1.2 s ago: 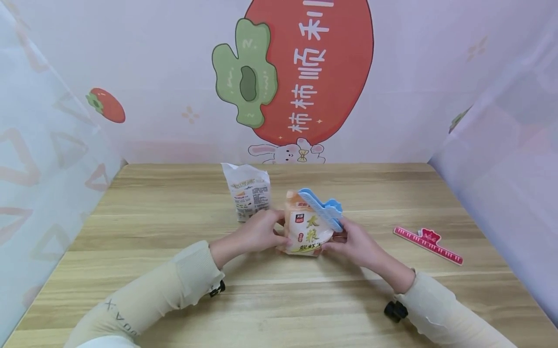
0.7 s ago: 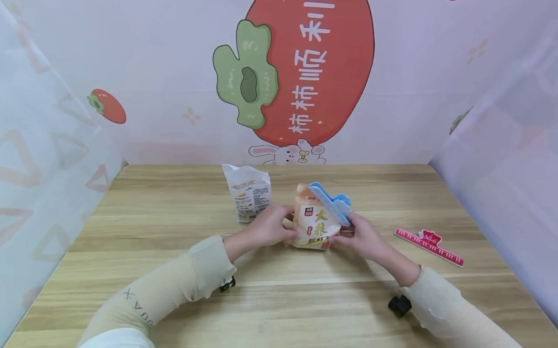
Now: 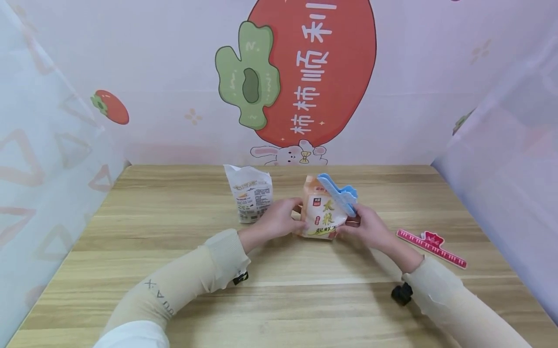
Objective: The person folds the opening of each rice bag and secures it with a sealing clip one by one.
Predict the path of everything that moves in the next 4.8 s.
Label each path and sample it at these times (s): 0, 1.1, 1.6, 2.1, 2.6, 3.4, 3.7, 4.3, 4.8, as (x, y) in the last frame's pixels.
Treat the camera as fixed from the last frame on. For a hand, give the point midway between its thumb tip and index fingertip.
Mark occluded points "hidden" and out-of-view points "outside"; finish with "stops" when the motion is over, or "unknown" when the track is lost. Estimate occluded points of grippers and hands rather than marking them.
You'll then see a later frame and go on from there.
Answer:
orange rice bag with blue sealing clip: (324, 210) (330, 198) (330, 197) stops
left hand: (309, 216) (314, 203) (315, 201) (310, 214) (293, 225) (221, 207) (218, 202) (230, 203) (236, 200)
right hand: (340, 217) (343, 203) (344, 203) (350, 201) (366, 201) (323, 209) (304, 207) (279, 202) (270, 198)

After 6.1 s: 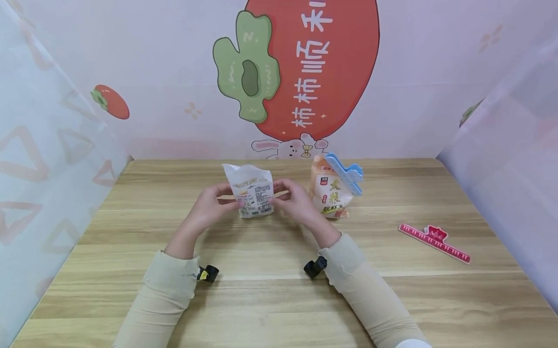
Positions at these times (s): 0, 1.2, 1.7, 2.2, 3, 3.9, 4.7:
white rice bag: (252, 190) (260, 206) (268, 214) (275, 221) (290, 235) (296, 240) (296, 244)
left hand: (242, 196) (249, 212) (257, 219) (265, 228) (279, 242) (285, 243) (294, 226)
right hand: (269, 193) (277, 211) (285, 220) (293, 229) (307, 242) (313, 241) (302, 225)

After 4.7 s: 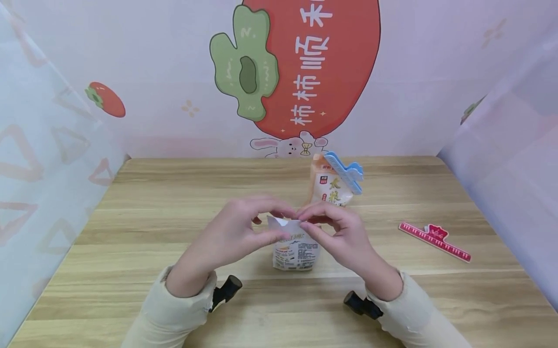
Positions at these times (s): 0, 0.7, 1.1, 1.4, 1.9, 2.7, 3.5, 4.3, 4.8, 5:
right hand: (301, 225) (300, 222) (298, 225) (298, 227) (297, 227) (304, 224) (312, 230) (315, 232) (308, 227) (309, 231)

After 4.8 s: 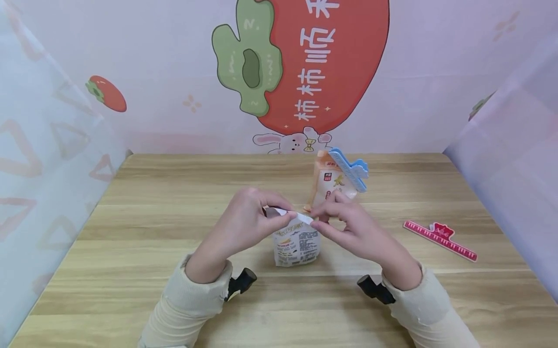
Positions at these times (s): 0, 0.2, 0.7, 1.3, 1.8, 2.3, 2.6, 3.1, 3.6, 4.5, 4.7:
left hand: (295, 218) (296, 219) (297, 221) (304, 226) (303, 226) (290, 222) (288, 222) (285, 231) (278, 226) stops
right hand: (312, 225) (313, 229) (313, 228) (312, 230) (313, 232) (311, 236) (312, 237) (312, 237) (312, 236) (290, 226) (292, 230)

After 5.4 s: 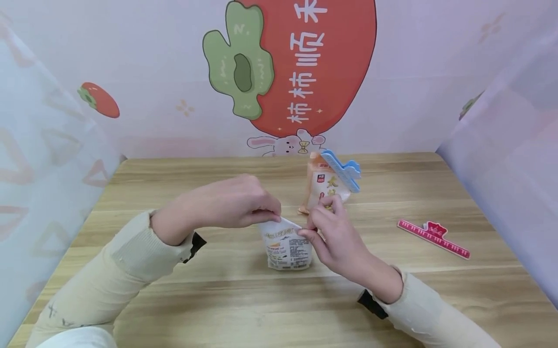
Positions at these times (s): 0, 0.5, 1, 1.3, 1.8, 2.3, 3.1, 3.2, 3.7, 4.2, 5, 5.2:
right hand: (306, 235) (306, 238) (307, 242) (321, 238) (359, 226) (387, 217) (424, 214) (425, 215) (427, 225) stops

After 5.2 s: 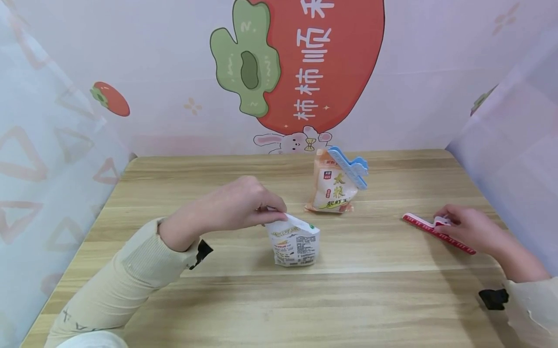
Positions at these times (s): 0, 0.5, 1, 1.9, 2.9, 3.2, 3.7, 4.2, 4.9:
red sealing clip: (439, 232) (419, 230) (394, 229) (361, 236) (345, 243) (339, 241) (332, 238) (326, 236) (320, 235)
right hand: (437, 225) (420, 225) (396, 226) (363, 233) (350, 239) (346, 238) (339, 237) (333, 231) (322, 240)

